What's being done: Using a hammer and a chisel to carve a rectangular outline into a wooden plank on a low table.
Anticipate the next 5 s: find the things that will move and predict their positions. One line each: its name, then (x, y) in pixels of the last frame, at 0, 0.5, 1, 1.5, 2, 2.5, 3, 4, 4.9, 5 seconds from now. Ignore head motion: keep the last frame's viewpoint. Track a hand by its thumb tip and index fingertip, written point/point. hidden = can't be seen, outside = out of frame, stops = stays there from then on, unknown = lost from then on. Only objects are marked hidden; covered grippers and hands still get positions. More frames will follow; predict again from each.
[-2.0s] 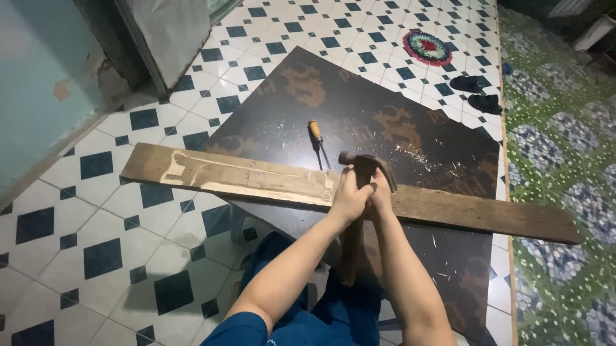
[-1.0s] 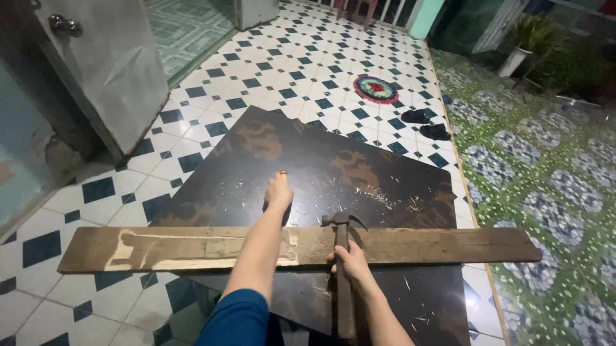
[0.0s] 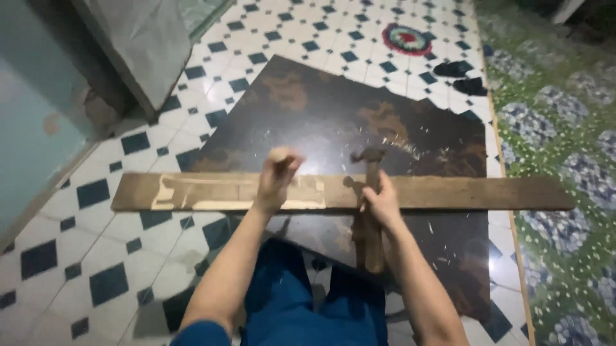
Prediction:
claw hammer with wooden handle: (372, 197) (390, 218) (386, 252) (408, 240) (410, 233) (413, 235) (414, 231) (420, 224) (422, 217) (418, 219)
chisel with orange handle: (281, 167) (313, 161) (339, 208) (352, 191) (352, 186) (352, 186) (353, 183) (356, 187) (355, 180) (353, 179)
left hand: (292, 159)/(295, 151) (324, 162)/(324, 153) (357, 218)/(357, 209) (368, 195)/(370, 184) (363, 193)/(374, 181) (365, 193)/(377, 179) (374, 188)/(377, 174) (371, 190)/(378, 175) (375, 181)/(375, 167) (376, 183)/(376, 169)
right hand: (365, 190)/(377, 171) (378, 216)/(388, 188) (371, 252)/(385, 229) (396, 243)/(416, 217) (402, 229)/(407, 218) (404, 228)/(410, 215) (405, 222)/(423, 202) (409, 218)/(430, 190) (411, 210)/(441, 183) (411, 212)/(437, 183)

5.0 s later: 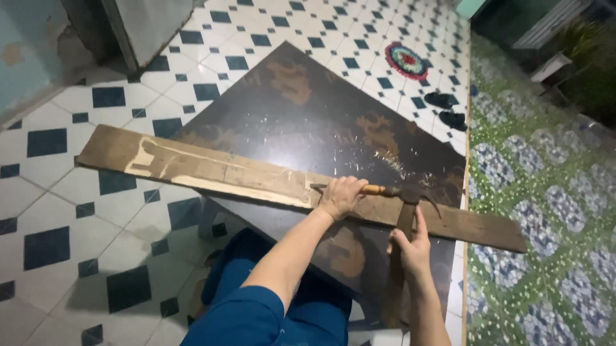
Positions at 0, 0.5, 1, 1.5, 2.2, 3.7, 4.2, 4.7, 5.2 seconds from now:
claw hammer with wooden handle: (402, 238) (408, 239) (406, 243) (409, 247) (405, 238) (396, 238) (398, 242) (405, 223) (391, 210)
left hand: (367, 196)/(368, 183) (368, 195)/(367, 181) (369, 198)/(366, 184) (369, 197)/(366, 185) (362, 194)/(362, 182) (352, 195)/(360, 187) (350, 196)/(359, 187) (349, 200)/(357, 191) (351, 203)/(359, 194)
right hand: (397, 231)/(426, 208) (403, 230)/(425, 209) (390, 232)/(416, 210) (401, 228)/(424, 211) (398, 228)/(419, 209) (395, 227)/(418, 209) (386, 229)/(407, 211) (392, 216)/(405, 202) (380, 207)/(390, 192)

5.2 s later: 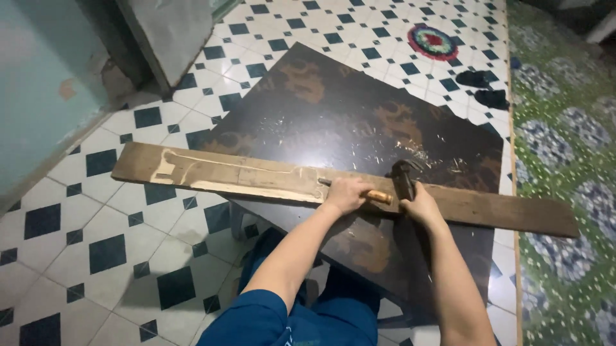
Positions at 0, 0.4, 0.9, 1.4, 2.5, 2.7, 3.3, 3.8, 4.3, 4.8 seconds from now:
claw hammer with wooden handle: (410, 202) (409, 196) (414, 194) (411, 196) (418, 204) (417, 204) (420, 206) (398, 215) (374, 219) (366, 206)
chisel with orange handle: (356, 189) (356, 190) (362, 193) (360, 198) (312, 174) (312, 187) (318, 196) (331, 194) (329, 189) (331, 185)
left hand: (366, 198)/(373, 188) (365, 199)/(373, 189) (372, 202)/(378, 192) (373, 209)/(376, 198) (329, 174)/(327, 174) (335, 184)/(328, 181) (337, 192)/(333, 189) (346, 193)/(341, 193) (347, 187)/(340, 191) (345, 195)/(338, 183)
right hand: (397, 200)/(409, 184) (399, 196)/(407, 180) (405, 196)/(415, 183) (403, 202)/(412, 185) (410, 203)/(421, 190) (412, 204)/(423, 190) (412, 205)/(426, 191) (385, 224)/(401, 199) (368, 229)/(375, 204) (364, 220)/(367, 200)

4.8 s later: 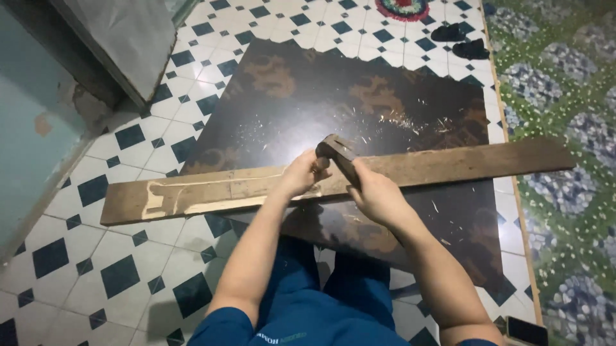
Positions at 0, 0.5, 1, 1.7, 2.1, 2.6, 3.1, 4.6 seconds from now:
claw hammer with wooden handle: (354, 180) (353, 187) (362, 189) (363, 184) (367, 177) (376, 174) (369, 175) (379, 204)
chisel with orange handle: (319, 167) (315, 166) (318, 170) (314, 162) (315, 158) (315, 157) (316, 155) (300, 146)
left hand: (334, 174)/(325, 164) (332, 170)/(323, 168) (325, 176)/(326, 168) (327, 169)/(323, 163) (327, 165)/(322, 160) (326, 164)/(322, 159) (326, 163)/(321, 159) (303, 135)/(309, 145)
right hand: (354, 194)/(354, 175) (347, 190)/(345, 166) (349, 200)/(351, 177) (352, 191)/(358, 164) (357, 182)/(362, 158) (364, 180)/(370, 159) (357, 179)/(355, 165) (366, 192)/(365, 201)

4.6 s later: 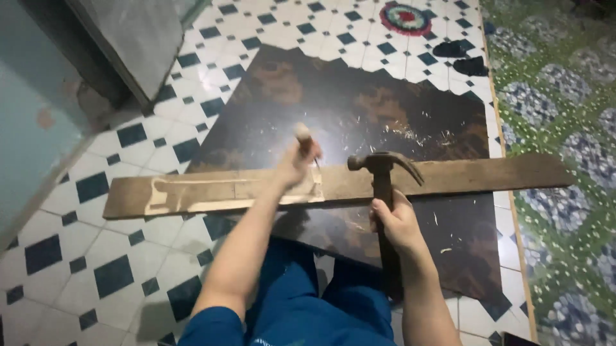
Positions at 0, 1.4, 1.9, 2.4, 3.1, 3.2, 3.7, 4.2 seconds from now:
claw hammer with wooden handle: (384, 207) (369, 217) (383, 211) (384, 207) (393, 229) (393, 229) (392, 231) (347, 212)
chisel with orange handle: (307, 145) (327, 201) (317, 172) (309, 171) (335, 196) (336, 196) (326, 189) (309, 188)
left hand: (311, 134)/(316, 145) (337, 198)/(336, 188) (330, 177)/(325, 173) (322, 176)/(320, 173) (336, 199)/(338, 196) (334, 202)/(341, 196) (331, 195)/(332, 196) (327, 182)/(331, 181)
right hand: (372, 194)/(371, 203) (364, 225)/(360, 207) (371, 217)/(372, 217) (372, 214)/(373, 209) (382, 231)/(383, 224) (384, 232)/(384, 216) (383, 236)/(383, 219) (336, 216)/(346, 209)

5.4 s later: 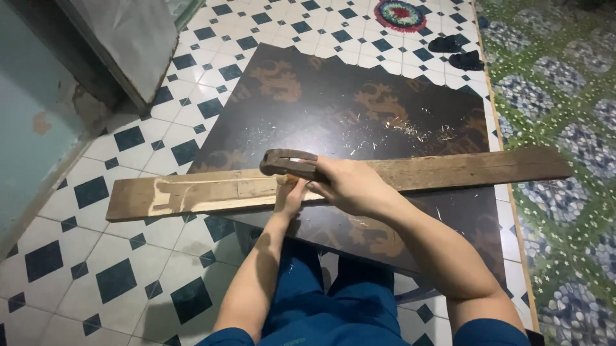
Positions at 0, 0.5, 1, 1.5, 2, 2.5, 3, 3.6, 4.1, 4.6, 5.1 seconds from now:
claw hammer with wooden handle: (325, 173) (327, 164) (310, 159) (305, 162) (305, 162) (330, 157) (354, 161) (347, 163) (319, 165) (342, 159) (352, 161)
chisel with orange handle: (290, 180) (283, 176) (276, 173) (280, 173) (285, 173) (291, 173) (277, 175) (298, 175) (294, 178) (290, 180) (287, 178)
left hand: (307, 174)/(310, 180) (305, 170)/(306, 168) (297, 170)/(304, 167) (288, 181)/(292, 178) (303, 167)/(307, 162) (308, 166)/(314, 164) (284, 170)/(287, 171) (310, 173)/(313, 176) (307, 178)/(308, 181) (306, 175)/(310, 174) (299, 179)/(292, 172)
right hand: (312, 182)/(308, 166) (300, 169)/(294, 163) (279, 169)/(276, 160) (279, 174)/(274, 166) (282, 171)/(272, 160) (297, 168)/(295, 160) (339, 164)/(337, 158) (333, 170)/(328, 160) (300, 171)/(293, 162) (315, 171)/(310, 163) (342, 170)/(339, 160)

